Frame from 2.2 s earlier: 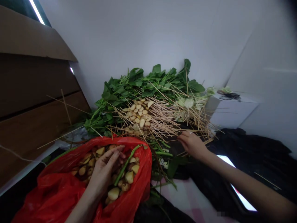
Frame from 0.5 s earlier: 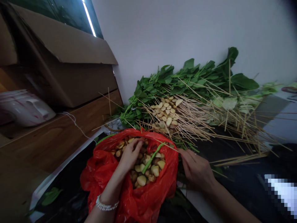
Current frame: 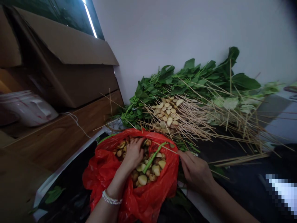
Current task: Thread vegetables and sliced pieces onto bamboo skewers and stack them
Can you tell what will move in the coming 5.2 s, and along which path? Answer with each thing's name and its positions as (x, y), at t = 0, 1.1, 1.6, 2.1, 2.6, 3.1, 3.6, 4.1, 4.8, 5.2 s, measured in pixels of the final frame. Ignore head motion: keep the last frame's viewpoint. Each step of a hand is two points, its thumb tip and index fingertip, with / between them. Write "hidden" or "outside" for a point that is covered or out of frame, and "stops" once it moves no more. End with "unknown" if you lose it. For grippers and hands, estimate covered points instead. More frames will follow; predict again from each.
bamboo skewer: (188, 157) (189, 159) (190, 160) (192, 161) (195, 166) (196, 169) (198, 170) (193, 170) (196, 174) (195, 179)
round potato slice: hidden hidden hidden (142, 141) (143, 142) (145, 143) (147, 145) (147, 142) (150, 144) (151, 145)
left hand: (140, 149)/(146, 140) (139, 147)/(143, 146) (143, 153)/(145, 148) (145, 145)/(145, 139) (145, 143)/(144, 138) (146, 144)/(146, 140) (149, 146)/(147, 143) (147, 143)/(148, 143) (152, 146)/(152, 149) (154, 146)/(154, 150)
right hand: (182, 160)/(176, 152) (182, 160)/(175, 154) (183, 160)/(176, 154) (182, 160)/(176, 154) (184, 163)/(174, 154) (183, 165)/(173, 155) (184, 165)/(174, 157) (179, 165)/(170, 158) (177, 165)/(170, 161) (177, 170)/(170, 165)

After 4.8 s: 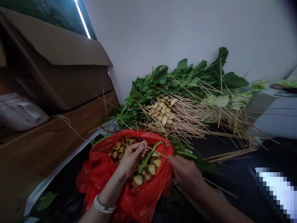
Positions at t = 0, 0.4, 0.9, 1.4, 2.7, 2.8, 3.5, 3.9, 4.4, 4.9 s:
bamboo skewer: (189, 171) (190, 176) (186, 180) (185, 181) (177, 173) (177, 175) (184, 160) (183, 161) (184, 163) (183, 166)
round potato slice: (144, 144) (146, 145) (145, 145) (145, 145) (153, 153) (153, 153) (166, 150) (166, 152) (165, 152) (163, 154)
left hand: (146, 146)/(147, 149) (149, 146)/(149, 150) (145, 144)/(147, 146) (147, 145)/(148, 148) (155, 152)/(154, 158) (156, 153)/(155, 160) (131, 141)/(133, 140) (134, 144)/(133, 148) (137, 150)/(131, 154) (137, 144)/(137, 140)
right hand: (171, 163)/(165, 159) (172, 168)/(165, 164) (167, 163)/(164, 171) (168, 166)/(165, 174) (165, 164)/(161, 170) (163, 163)/(162, 173) (175, 158)/(168, 156) (175, 159)/(168, 158) (174, 159)/(169, 158) (173, 162)/(167, 162)

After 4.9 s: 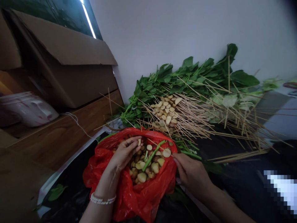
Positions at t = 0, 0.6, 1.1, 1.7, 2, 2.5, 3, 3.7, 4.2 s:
bamboo skewer: (187, 165) (191, 173) (193, 175) (193, 174) (194, 170) (193, 170) (193, 171) (193, 173) (193, 176)
left hand: (141, 142)/(141, 138) (142, 143)/(142, 139) (145, 144)/(143, 141) (141, 140)/(142, 138) (136, 139)/(135, 136) (142, 151)/(145, 145) (143, 146)/(142, 144) stops
right hand: (177, 161)/(170, 161) (176, 164)/(168, 164) (175, 167)/(168, 165) (176, 163)/(169, 164) (178, 160)/(172, 161) (178, 160)/(171, 161) (177, 160)/(170, 160) (176, 163)/(169, 165) (175, 165)/(168, 166)

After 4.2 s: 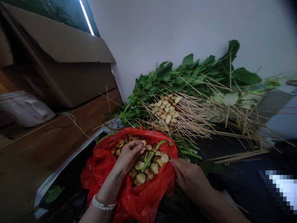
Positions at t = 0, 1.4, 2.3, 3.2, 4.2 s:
bamboo skewer: (193, 177) (192, 176) (192, 177) (188, 178) (185, 177)
oval potato slice: (144, 143) (144, 142) (147, 144) (150, 147) (153, 150)
left hand: (144, 146)/(143, 143) (146, 144)/(145, 144) (149, 146)/(149, 148) (153, 148)/(152, 152) (157, 152)/(155, 158)
right hand: (175, 166)/(168, 166) (174, 169)/(166, 161) (172, 165)/(165, 163) (169, 163)/(163, 166) (168, 164)/(162, 162)

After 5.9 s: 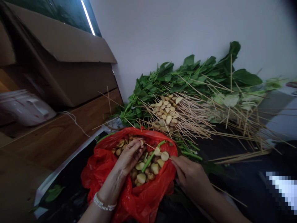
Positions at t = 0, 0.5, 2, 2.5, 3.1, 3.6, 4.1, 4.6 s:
bamboo skewer: (194, 174) (194, 175) (197, 174) (197, 176) (197, 175) (196, 174) (196, 173) (200, 170)
round potato slice: (165, 156) (164, 158) (166, 156) (165, 157) (165, 158) (164, 158) (166, 156) (170, 152)
oval potato slice: (157, 151) (156, 152) (158, 152) (158, 153) (158, 153) (157, 153) (159, 152) (163, 147)
left hand: (142, 143)/(141, 139) (144, 145)/(144, 140) (139, 144)/(143, 142) (132, 133)/(133, 128) (136, 132)/(133, 133) (142, 132)/(143, 133) (145, 138)/(144, 142) (145, 137)/(145, 140)
right hand: (175, 163)/(169, 163) (175, 164)/(168, 164) (177, 165)/(171, 162) (176, 166)/(170, 162) (176, 167)/(170, 164) (176, 166)/(170, 164) (177, 164)/(172, 162) (181, 159)/(174, 156)

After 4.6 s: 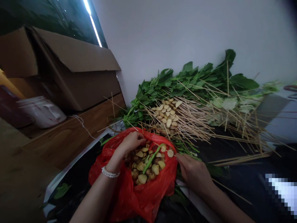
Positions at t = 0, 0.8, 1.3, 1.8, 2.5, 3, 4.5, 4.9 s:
bamboo skewer: (199, 171) (198, 167) (202, 163) (203, 159) (203, 161) (202, 161) stops
round potato slice: (170, 153) (172, 151) (177, 145) (181, 141) (179, 143) (179, 144) stops
oval potato slice: (163, 148) (164, 145) (170, 140) (174, 136) (173, 136) (172, 137) (171, 138) (170, 140)
green vegetable stem: (152, 158) (152, 158) (155, 154) (156, 131) (155, 129) stops
left hand: (146, 139)/(146, 142) (154, 145)/(154, 136) (156, 154)/(152, 153) (152, 134)/(153, 132) (146, 155)/(146, 156) (143, 158)/(146, 158) (148, 140)/(148, 141) (159, 146)/(160, 137)
right hand: (181, 160)/(174, 157) (183, 159)/(175, 153) (185, 153)/(180, 148) (189, 150)/(184, 145) (187, 151)/(183, 147) (187, 152)/(182, 147) stops

